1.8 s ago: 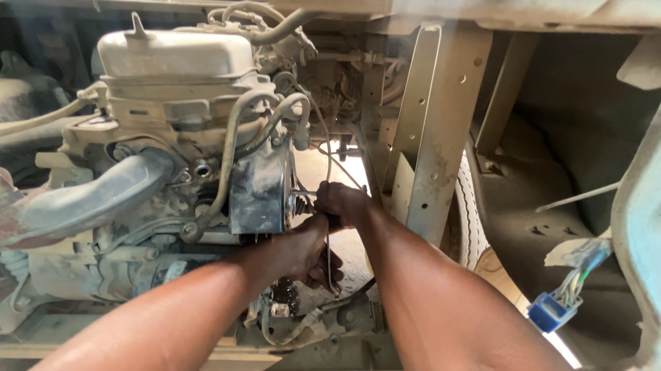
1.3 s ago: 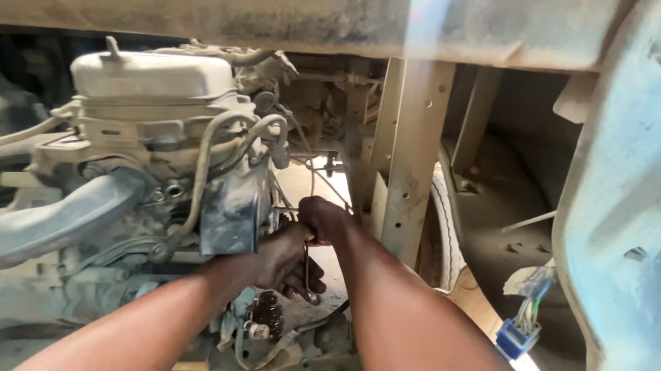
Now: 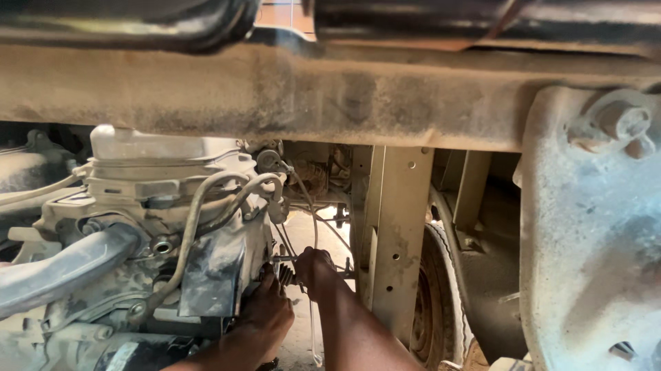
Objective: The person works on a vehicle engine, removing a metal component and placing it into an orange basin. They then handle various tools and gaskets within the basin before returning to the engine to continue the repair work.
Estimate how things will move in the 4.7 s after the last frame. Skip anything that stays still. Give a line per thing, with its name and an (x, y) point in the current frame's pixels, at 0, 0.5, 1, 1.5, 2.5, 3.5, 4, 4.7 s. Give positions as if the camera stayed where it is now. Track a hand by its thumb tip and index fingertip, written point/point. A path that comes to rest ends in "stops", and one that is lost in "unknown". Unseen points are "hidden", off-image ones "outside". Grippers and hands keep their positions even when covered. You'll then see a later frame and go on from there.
metal shaft with lever end: (287, 259) (290, 260) (289, 257) (292, 257) (286, 258) (291, 263) (296, 255) outside
left hand: (278, 323)/(272, 312) (326, 347)/(295, 326) (323, 317)/(313, 323) (342, 303)/(333, 308) (335, 307)/(328, 316) (312, 315)/(317, 299) (267, 368)/(284, 322) outside
right hand: (313, 285)/(308, 281) (313, 295)/(313, 282) (306, 281)/(305, 274) (317, 287)/(313, 279) (314, 293)/(311, 281) (316, 245)/(304, 255) (318, 241)/(297, 251) (250, 320)/(214, 364)

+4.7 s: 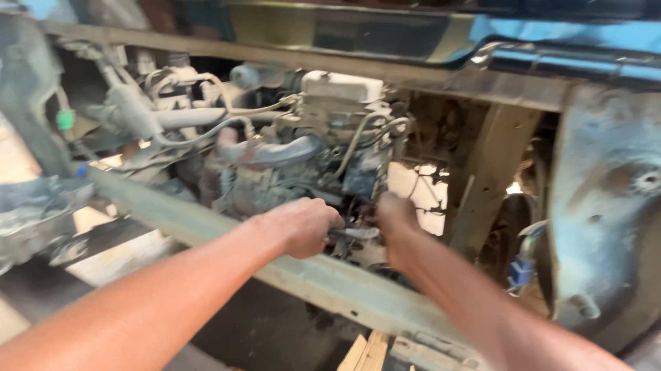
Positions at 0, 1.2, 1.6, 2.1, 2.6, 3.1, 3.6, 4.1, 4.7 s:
metal shaft with lever end: (357, 233) outside outside outside outside outside outside outside outside
left hand: (315, 244)/(330, 240) outside outside outside outside outside outside outside outside
right hand: (383, 196)/(366, 209) outside outside/(94, 345) outside/(121, 338) (136, 347)/(135, 320) outside outside outside outside

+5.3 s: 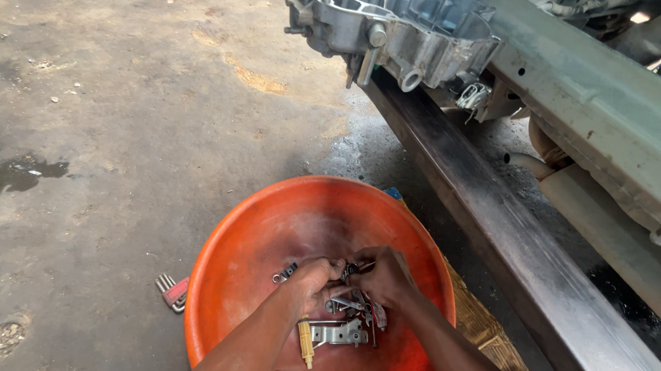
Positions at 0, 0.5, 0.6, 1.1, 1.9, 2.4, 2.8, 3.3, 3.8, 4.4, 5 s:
metal shaft with lever end: (325, 271) (324, 275) (323, 276) (321, 272) (329, 272) (330, 270) hidden hidden hidden (298, 274) (298, 274)
small metal coil spring: (349, 272) (350, 274) (349, 275) (352, 270) (351, 265) (356, 266) (382, 273) hidden hidden hidden hidden
silver wrench: (347, 303) (347, 303) (347, 303) (347, 303) (347, 303) (347, 303) (347, 303) (347, 303) (347, 303) (352, 287) (354, 281)
left hand: (345, 267)/(348, 264) (346, 265)/(348, 267) (348, 267)/(352, 265) (348, 264)/(350, 266) (345, 258)/(350, 264) (350, 262)/(354, 264) (325, 257)/(319, 253) (335, 255)/(332, 246) (338, 243)/(340, 236) (342, 294)/(338, 285) (332, 322)/(330, 303)
right hand: (352, 284)/(355, 263) (353, 284)/(354, 265) (354, 284)/(355, 265) (355, 282)/(355, 264) (341, 276)/(346, 265) (354, 268)/(354, 266) (379, 253)/(376, 265) (362, 274)/(373, 275) (368, 316)/(366, 296) (354, 322)/(360, 310) (356, 328)/(358, 316)

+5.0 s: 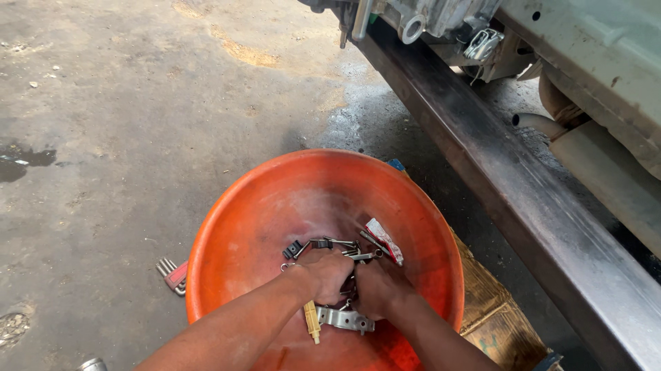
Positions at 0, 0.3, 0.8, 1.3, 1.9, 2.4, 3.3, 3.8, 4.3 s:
silver wrench: (356, 257) (348, 256) (320, 270) (320, 270) (320, 270) hidden hidden hidden hidden
left hand: (336, 299)/(333, 280) (326, 270)/(329, 270) (334, 235)/(341, 247) (370, 195)/(362, 199) outside unknown
right hand: (361, 303)/(362, 291) (364, 264)/(373, 261) (358, 228)/(358, 230) (385, 258)/(374, 248) outside unknown

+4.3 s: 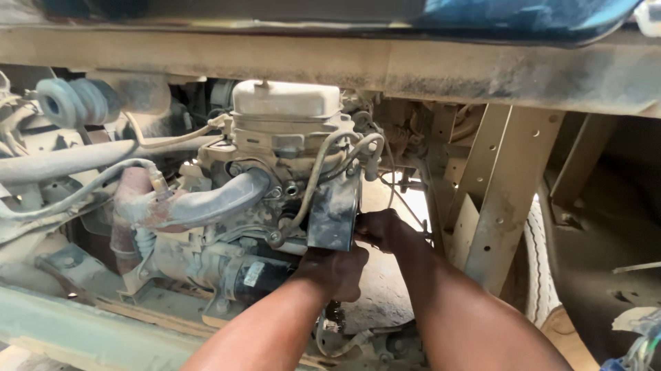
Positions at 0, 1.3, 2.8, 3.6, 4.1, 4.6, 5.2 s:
left hand: (350, 285)/(349, 270) (349, 291)/(352, 266) (347, 291)/(352, 268) (354, 278)/(359, 249) (356, 265)/(360, 230) (365, 275)/(370, 233) (369, 297)/(371, 248)
right hand: (358, 229)/(353, 229) (357, 221)/(353, 225) (351, 224)/(354, 235) (354, 233)/(354, 236) (366, 248)/(370, 255) (379, 255)/(374, 269) (374, 264)/(371, 265)

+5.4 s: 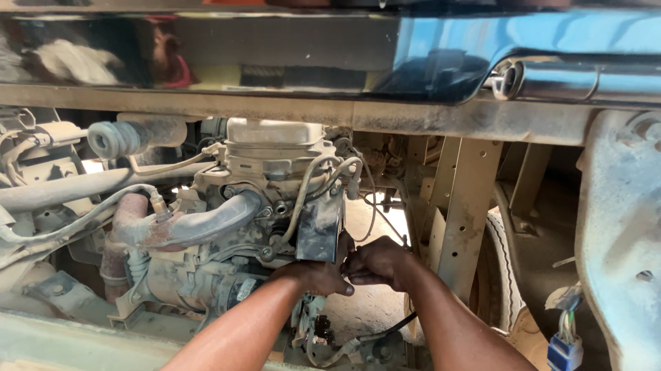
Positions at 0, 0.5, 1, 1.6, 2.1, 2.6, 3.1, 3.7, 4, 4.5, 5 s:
left hand: (353, 294)/(351, 251) (351, 290)/(348, 251) (351, 284)/(352, 246) (325, 336)/(324, 311) (319, 333)/(321, 317) (319, 331)/(322, 316) (316, 329)/(319, 310) (317, 325)/(326, 307) (320, 325)/(325, 307) (316, 327)/(322, 308) (359, 330)/(335, 300)
right hand: (348, 265)/(346, 266) (344, 268)/(345, 268) (343, 268)/(344, 274) (351, 255)/(351, 266) (333, 266)/(343, 278) (335, 267)/(342, 278) (330, 269)/(334, 270) (321, 267)/(333, 269) (322, 271)/(326, 277) (336, 281)/(348, 287) (332, 321)/(332, 305)

